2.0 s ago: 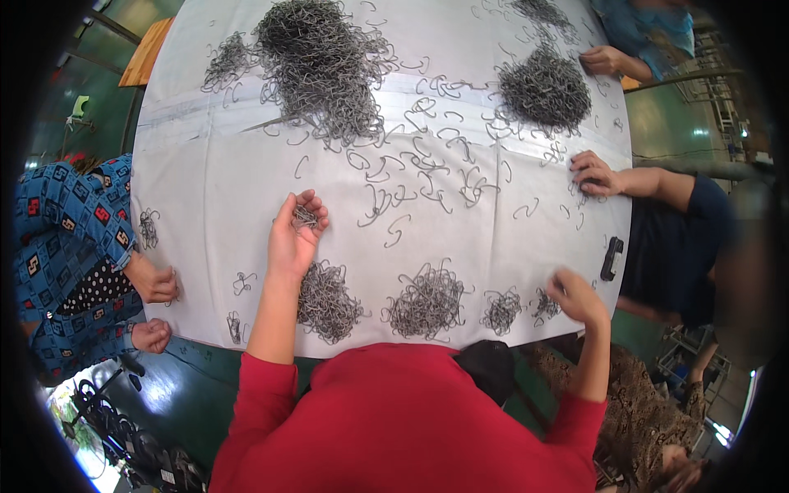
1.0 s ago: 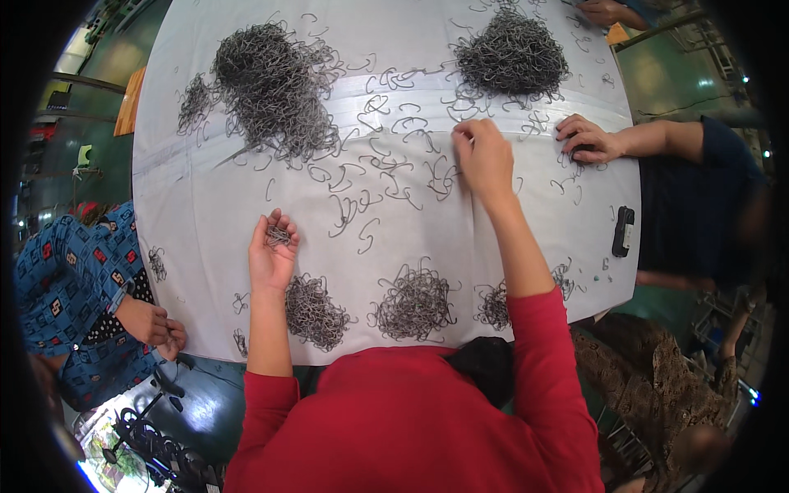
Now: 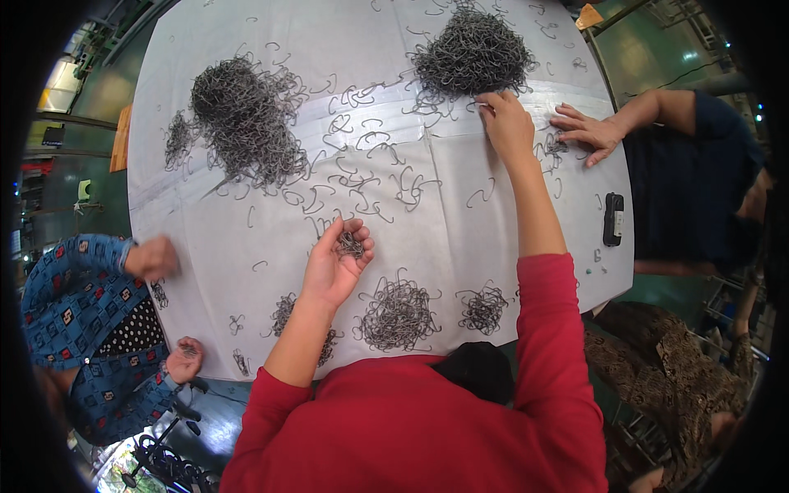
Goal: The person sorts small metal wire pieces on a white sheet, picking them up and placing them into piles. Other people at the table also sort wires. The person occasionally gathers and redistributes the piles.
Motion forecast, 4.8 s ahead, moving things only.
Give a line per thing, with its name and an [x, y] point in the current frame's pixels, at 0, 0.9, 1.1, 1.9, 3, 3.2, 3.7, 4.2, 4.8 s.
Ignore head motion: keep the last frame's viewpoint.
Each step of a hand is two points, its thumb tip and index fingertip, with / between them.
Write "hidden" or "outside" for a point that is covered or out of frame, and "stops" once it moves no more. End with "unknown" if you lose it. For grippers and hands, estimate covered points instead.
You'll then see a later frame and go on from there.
handful of small wire hooks: [350, 244] [306, 264] [293, 261] [291, 261] [347, 310] [344, 311] [343, 316] [312, 302] [301, 308]
loose bunch of large wire hooks: [370, 176] [370, 176] [370, 176] [370, 176] [370, 176] [370, 176] [370, 176] [370, 176] [353, 174]
left hand: [336, 220]/[356, 225] [291, 243]/[309, 244] [280, 244]/[295, 242] [276, 245]/[291, 241] [336, 285]/[355, 293] [335, 286]/[352, 292] [333, 292]/[351, 298] [297, 282]/[315, 283] [284, 287]/[304, 290]
right hand: [486, 108]/[483, 103] [502, 107]/[503, 110] [469, 179]/[470, 180] [497, 150]/[492, 138] [547, 193]/[543, 192] [564, 259]/[561, 258] [493, 261]/[494, 254] [473, 154]/[482, 131] [359, 195]/[371, 157]

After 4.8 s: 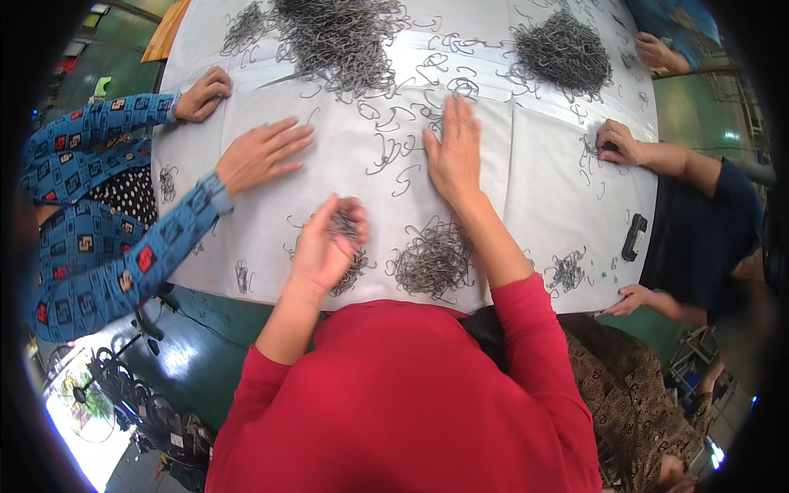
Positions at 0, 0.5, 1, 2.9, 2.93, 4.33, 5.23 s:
handful of small wire hooks: [344, 224] [379, 260] [372, 254] [353, 248] [353, 243] [336, 196] [318, 201]
loose bunch of large wire hooks: [429, 111] [420, 127] [408, 122] [420, 111] stops
left hand: [332, 198]/[353, 205] [375, 233]/[397, 249] [365, 228]/[389, 242] [346, 218]/[366, 227] [345, 216]/[364, 226] [322, 172]/[345, 178] [304, 178]/[323, 182]
right hand: [431, 131]/[455, 100] [413, 179]/[427, 125] [397, 134]/[401, 114] [534, 252]/[538, 240] [533, 242]/[537, 229] [467, 92]/[482, 68] [497, 26]/[530, 4]

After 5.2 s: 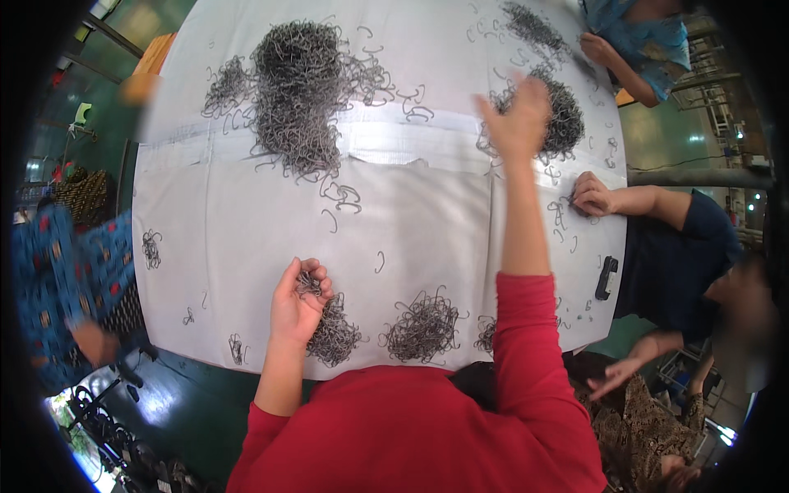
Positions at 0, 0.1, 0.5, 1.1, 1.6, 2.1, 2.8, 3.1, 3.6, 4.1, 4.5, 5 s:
handful of small wire hooks: [308, 283] [313, 278] [286, 277] hidden hidden hidden hidden hidden hidden hidden hidden hidden
round tangled clump of wire hooks: [549, 116] [549, 116] [529, 124] [527, 124] [507, 113] [507, 100] [489, 99] [499, 88] [544, 115] [559, 188] [531, 185] [477, 191]
large oblong heap of wire hooks: [300, 95] [300, 95] [300, 95] [300, 95] [300, 95] [290, 75] [237, 73] [244, 95] stops
left hand: [293, 260]/[313, 265] [300, 257]/[321, 262] [268, 260]/[287, 257] [308, 290]/[306, 297] [337, 277]/[333, 261] [356, 140]/[368, 119] [333, 128]/[333, 104] [354, 164]/[351, 137] [338, 167]/[335, 139] stops
right hand: [481, 97]/[514, 73] [543, 93]/[591, 96] [547, 105]/[570, 91] [549, 87]/[557, 67] [537, 82]/[541, 59] [552, 82]/[552, 53] [536, 75]/[538, 49] [537, 73]/[541, 47] [571, 99]/[576, 74] [579, 170]/[589, 146] [562, 163]/[573, 140] [507, 167]/[516, 139]

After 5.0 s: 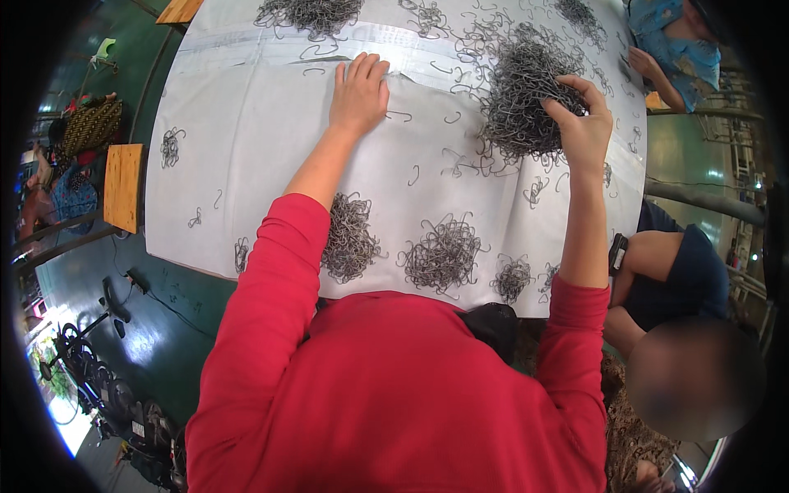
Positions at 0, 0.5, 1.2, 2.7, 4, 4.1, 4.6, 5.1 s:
round tangled clump of wire hooks: [533, 101] [554, 120] [548, 38] [543, 67] stops
few thin wire hooks: hidden hidden hidden hidden [364, 193] [386, 204] [414, 210] [350, 184]
left hand: [383, 84]/[385, 65] [383, 82]/[385, 64] [385, 83]/[388, 66] [320, 152]/[341, 150] [360, 165]/[383, 168] [385, 173]/[406, 178] [416, 178]/[435, 184] [341, 159]/[363, 157]
right hand: [551, 103]/[561, 82] [575, 124]/[585, 104] [566, 25]/[579, 10] [409, 124]/[411, 106] [494, 175]/[500, 173] [493, 175]/[498, 173] [457, 207]/[467, 181] [445, 177]/[472, 153]

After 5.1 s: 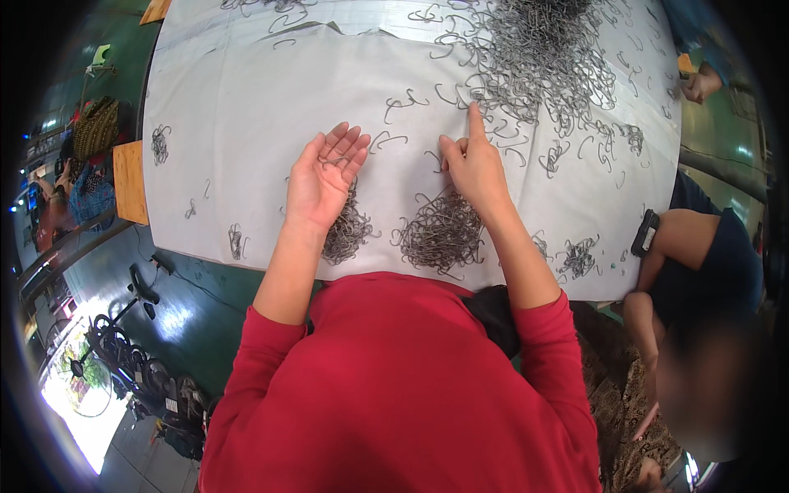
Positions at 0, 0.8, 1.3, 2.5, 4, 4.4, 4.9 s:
few thin wire hooks: [333, 160] [301, 162] [298, 165] [297, 168] [394, 146] [421, 146] [396, 140]
left hand: [320, 135]/[346, 128] [284, 143]/[307, 131] [284, 143]/[304, 132] [280, 146]/[302, 133] [394, 113]/[421, 113] [417, 114]/[443, 121] [388, 113]/[414, 115]
right hand: [444, 143]/[476, 113] [432, 156]/[440, 117] [443, 127]/[437, 98] [442, 123]/[444, 117] [521, 97]/[521, 98] [502, 100]/[506, 94] [451, 104]/[453, 73]

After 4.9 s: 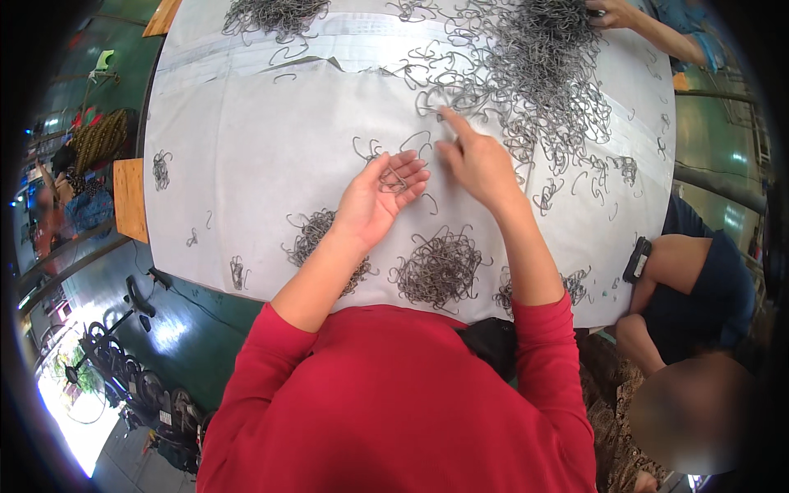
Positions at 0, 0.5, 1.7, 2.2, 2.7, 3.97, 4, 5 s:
few thin wire hooks: [393, 181] [306, 182] [294, 178] [293, 180] [296, 177] [295, 182] [295, 182] [358, 157]
left hand: [386, 155]/[411, 156] [290, 163]/[312, 152] [277, 162]/[296, 151] [277, 161]/[298, 150] [279, 161]/[300, 150] [277, 164]/[299, 155] [277, 164]/[299, 156] [342, 131]/[373, 127]
right hand: [447, 144]/[450, 111] [502, 114]/[502, 108] [470, 221]/[465, 217] [475, 123]/[476, 118] [499, 112]/[504, 110] [486, 78]/[480, 64] [482, 78]/[476, 64] [392, 127]/[387, 121]

